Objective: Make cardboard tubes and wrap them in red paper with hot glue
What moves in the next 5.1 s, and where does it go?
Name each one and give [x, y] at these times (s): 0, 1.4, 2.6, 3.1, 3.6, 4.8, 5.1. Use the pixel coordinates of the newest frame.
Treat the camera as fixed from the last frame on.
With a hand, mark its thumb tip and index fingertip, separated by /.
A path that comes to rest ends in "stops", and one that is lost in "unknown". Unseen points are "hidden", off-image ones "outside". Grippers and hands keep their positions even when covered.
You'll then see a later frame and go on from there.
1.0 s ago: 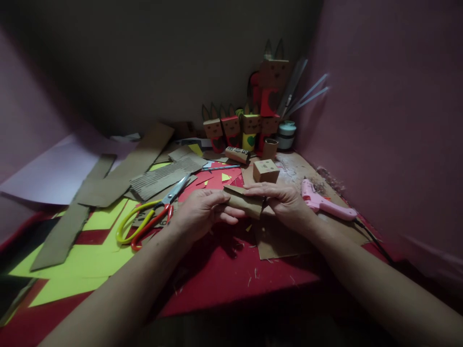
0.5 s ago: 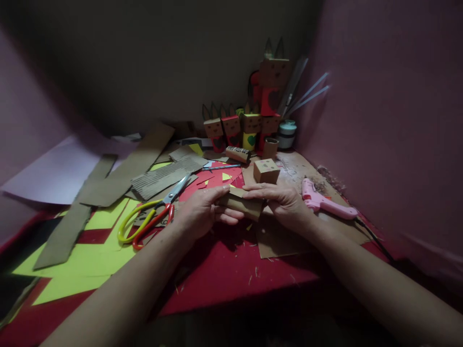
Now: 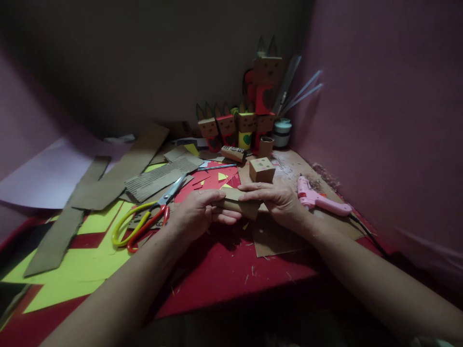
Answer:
rolled cardboard tube: [239, 202] [242, 192] [242, 188] [229, 182] [231, 179] [232, 181] [228, 180]
left hand: [226, 197]/[236, 200] [234, 193]/[242, 192] [238, 202]/[239, 196] [231, 194]/[231, 189] [230, 193]/[231, 188] [229, 186]/[232, 181] [226, 183]/[226, 176]
right hand: [251, 206]/[240, 199] [249, 195]/[253, 199] [247, 199]/[238, 190] [234, 195]/[227, 183] [232, 193]/[228, 187] [237, 186]/[232, 180] [241, 178]/[233, 180]

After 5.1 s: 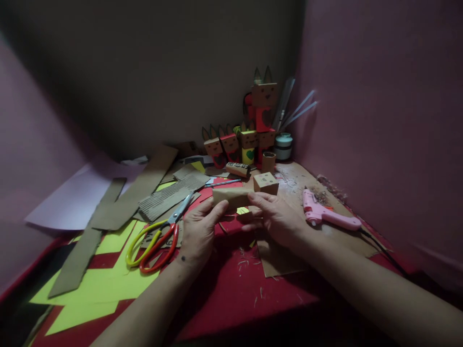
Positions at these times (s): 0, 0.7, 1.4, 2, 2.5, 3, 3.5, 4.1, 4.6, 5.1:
rolled cardboard tube: [233, 199] [239, 201] [240, 199] [239, 202] [239, 200] [238, 201] [234, 203] [237, 200] [246, 210] [241, 223]
left hand: [231, 202]/[232, 195] [234, 204]/[239, 200] [234, 207]/[236, 205] [233, 206]/[238, 205] [238, 211]/[241, 201] [224, 197]/[229, 208] [232, 208]/[235, 204] [233, 209]/[235, 203] [240, 223]/[229, 187] [261, 241]/[253, 208]
right hand: [245, 197]/[238, 198] [244, 201]/[238, 199] [240, 207]/[236, 197] [242, 206]/[235, 197] [254, 191]/[245, 195] [244, 206]/[238, 202] [241, 210]/[235, 207] [249, 199]/[259, 199] [238, 238]/[236, 215] [233, 255]/[226, 232]

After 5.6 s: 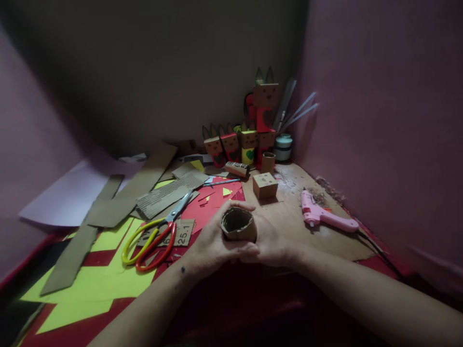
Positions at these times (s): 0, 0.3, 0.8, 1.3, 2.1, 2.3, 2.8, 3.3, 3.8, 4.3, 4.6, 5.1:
rolled cardboard tube: [239, 226] [235, 222] [235, 216] [230, 210] [241, 200] [243, 203] [246, 208] [245, 208] [243, 208] [234, 212] [225, 205] [226, 206]
left hand: [260, 246]/[251, 210] [255, 236]/[248, 208] [255, 231]/[244, 204] [252, 222]/[240, 200] [242, 208]/[244, 197] [236, 201]/[244, 196] [246, 213]/[247, 195] [249, 214]/[249, 196] [238, 205]/[245, 195] [247, 227]/[241, 201] [240, 215]/[230, 196] [238, 218]/[233, 213]
right hand: [231, 256]/[225, 234] [227, 261]/[217, 229] [228, 243]/[226, 207] [228, 237]/[228, 210] [236, 227]/[231, 203] [244, 223]/[227, 202] [248, 194]/[229, 201] [247, 195]/[230, 209] [240, 205]/[231, 209] [229, 239]/[230, 206] [243, 222]/[237, 202] [257, 189]/[262, 171]

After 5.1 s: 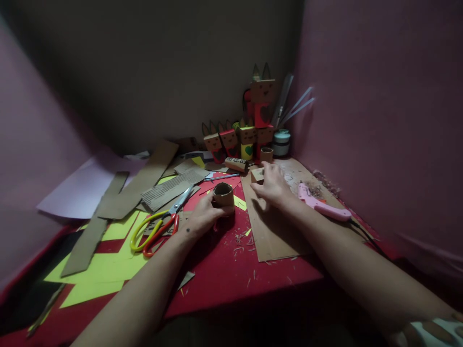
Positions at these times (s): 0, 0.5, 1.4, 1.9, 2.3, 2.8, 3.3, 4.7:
rolled cardboard tube: [224, 199] [228, 203] [225, 206] [228, 210] [229, 210] [232, 210] [232, 209] [234, 205]
cardboard box with drawn face: [260, 177] [239, 179] [223, 188] [230, 184] [228, 186] stops
left hand: [236, 209]/[231, 206] [239, 219]/[236, 206] [237, 214]/[231, 182] [237, 210]/[230, 177] [238, 211]/[235, 181] [234, 209]/[227, 174] [233, 204]/[230, 182] [227, 199]/[224, 179]
right hand: [254, 183]/[259, 165] [244, 187]/[240, 165] [224, 198]/[225, 173] [236, 206]/[232, 166] [231, 208]/[232, 177] [231, 210]/[231, 178] [230, 211]/[229, 179] [222, 215]/[225, 201]

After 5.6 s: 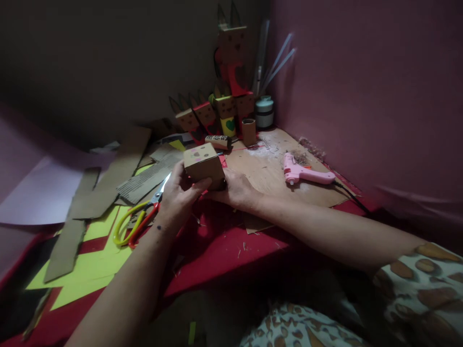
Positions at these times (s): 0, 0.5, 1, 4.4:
rolled cardboard tube: [219, 186] [219, 187] [219, 188] [235, 176]
cardboard box with drawn face: [204, 166] [205, 167] [206, 166] [249, 154]
right hand: [204, 195]/[210, 181] [204, 197]/[206, 178] [204, 198]/[208, 179] [228, 188]/[231, 176]

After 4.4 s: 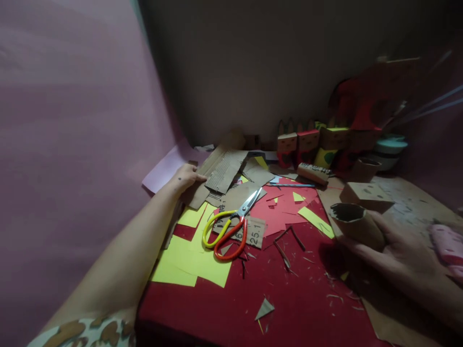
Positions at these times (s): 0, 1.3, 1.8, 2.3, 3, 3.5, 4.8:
rolled cardboard tube: [357, 227] [346, 230] [353, 231] [361, 231] [357, 232] [354, 229] [346, 234]
wide cardboard strip: [209, 170] [197, 128] [218, 177] stops
narrow cardboard strip: [174, 222] [174, 222] [174, 222] [179, 210] [185, 196] [187, 181] [191, 183]
scissors with yellow and red handles: [234, 224] [234, 224] [234, 224] [234, 224] [234, 224] [234, 224] [235, 234]
right hand: [342, 237]/[345, 222] [335, 237]/[336, 223] [349, 236]/[344, 221] [351, 240]/[347, 225] [348, 240]/[342, 224] [347, 240]/[342, 226] [338, 247]/[334, 227]

